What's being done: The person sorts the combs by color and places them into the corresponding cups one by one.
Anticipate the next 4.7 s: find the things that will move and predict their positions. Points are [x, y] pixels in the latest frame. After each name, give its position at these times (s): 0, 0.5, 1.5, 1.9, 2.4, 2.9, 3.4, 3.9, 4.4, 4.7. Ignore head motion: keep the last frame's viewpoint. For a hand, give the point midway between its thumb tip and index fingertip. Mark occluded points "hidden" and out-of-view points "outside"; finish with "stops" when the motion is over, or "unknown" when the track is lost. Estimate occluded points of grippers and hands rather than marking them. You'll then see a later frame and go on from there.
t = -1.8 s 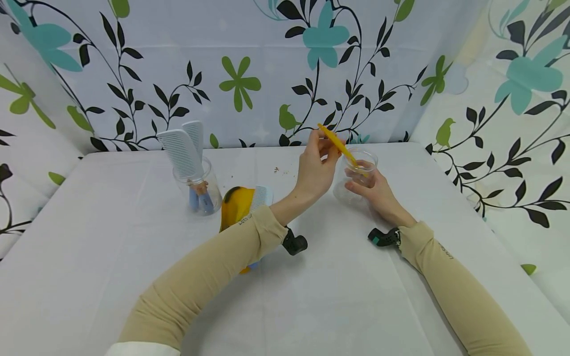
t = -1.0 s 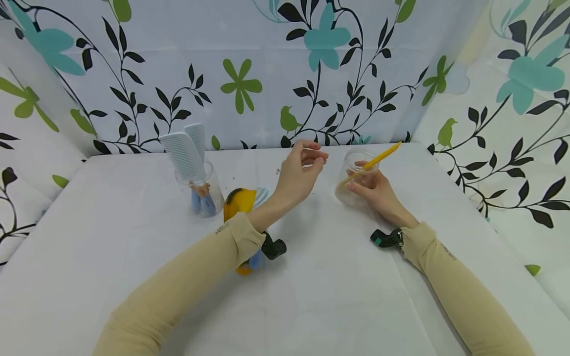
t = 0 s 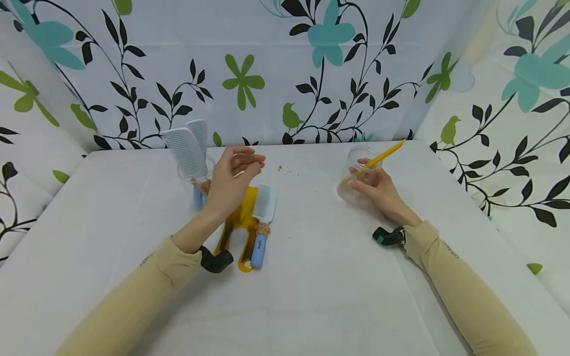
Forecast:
left hand: [252, 159] [207, 177] [182, 173] [192, 180] [195, 180] stops
right hand: [350, 172] [350, 171] [349, 171] [359, 160] [385, 138] [395, 130] [308, 177] [274, 196] [259, 196] [254, 195]

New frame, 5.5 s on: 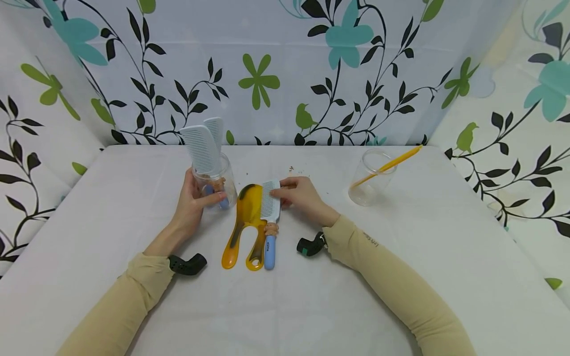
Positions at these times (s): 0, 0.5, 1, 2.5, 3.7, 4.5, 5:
light blue comb with bear handle: [271, 223] [270, 222] [266, 217] [265, 137] [226, 146] [221, 156] [217, 171]
right hand: [269, 189] [269, 187] [268, 183] [287, 113] [242, 121] [219, 130] [220, 156]

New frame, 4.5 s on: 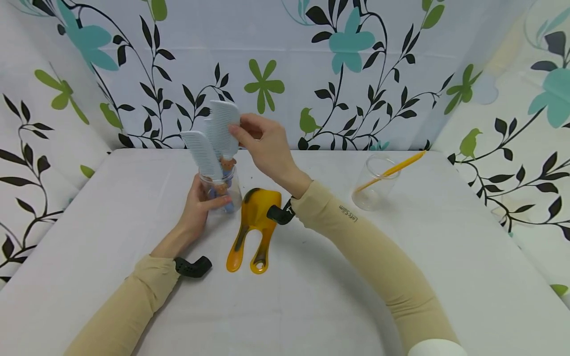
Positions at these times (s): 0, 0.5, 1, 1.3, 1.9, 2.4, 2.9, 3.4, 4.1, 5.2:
light blue comb with bear handle: [227, 154] [222, 170] stops
left hand: [218, 182] [218, 181] [219, 181] [218, 181] [219, 182] [219, 180] [219, 181] [205, 167] [182, 144] [268, 214]
right hand: [227, 126] [226, 154] [241, 169] [255, 174] [314, 157] [401, 133] [421, 136] [382, 161] [369, 170] [369, 173]

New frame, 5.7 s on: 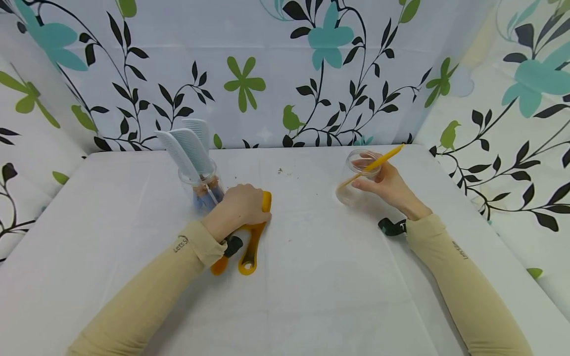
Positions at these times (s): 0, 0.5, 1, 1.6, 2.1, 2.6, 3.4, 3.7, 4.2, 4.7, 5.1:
yellow comb with hole in handle: [258, 226] [259, 226] [257, 220] [302, 180] [319, 145] [326, 123] [351, 151] [360, 161] [365, 164] stops
yellow comb with black streaks: [224, 249] [224, 249] [224, 249] [224, 249] [224, 249] [224, 249] [224, 249] [224, 249] [224, 249] [227, 230] [233, 228]
left hand: [257, 213] [263, 214] [264, 201] [293, 168] [305, 142] [310, 127] [331, 155] [341, 155] [294, 181] [249, 201] [248, 206]

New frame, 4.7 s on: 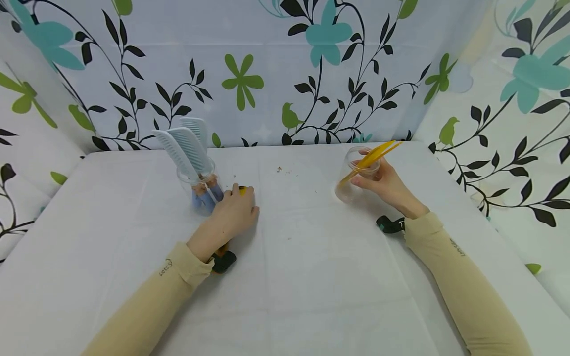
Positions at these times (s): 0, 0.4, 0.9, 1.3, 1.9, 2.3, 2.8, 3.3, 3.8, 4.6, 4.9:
yellow comb with black streaks: [230, 226] [235, 225] [237, 227] [237, 220] [243, 213] [259, 195] [298, 171] [324, 145] [325, 127] [340, 139] [354, 153]
left hand: [250, 200] [249, 205] [246, 204] [244, 202] [250, 191] [260, 172] [289, 154] [306, 129] [302, 120] [320, 136] [335, 147]

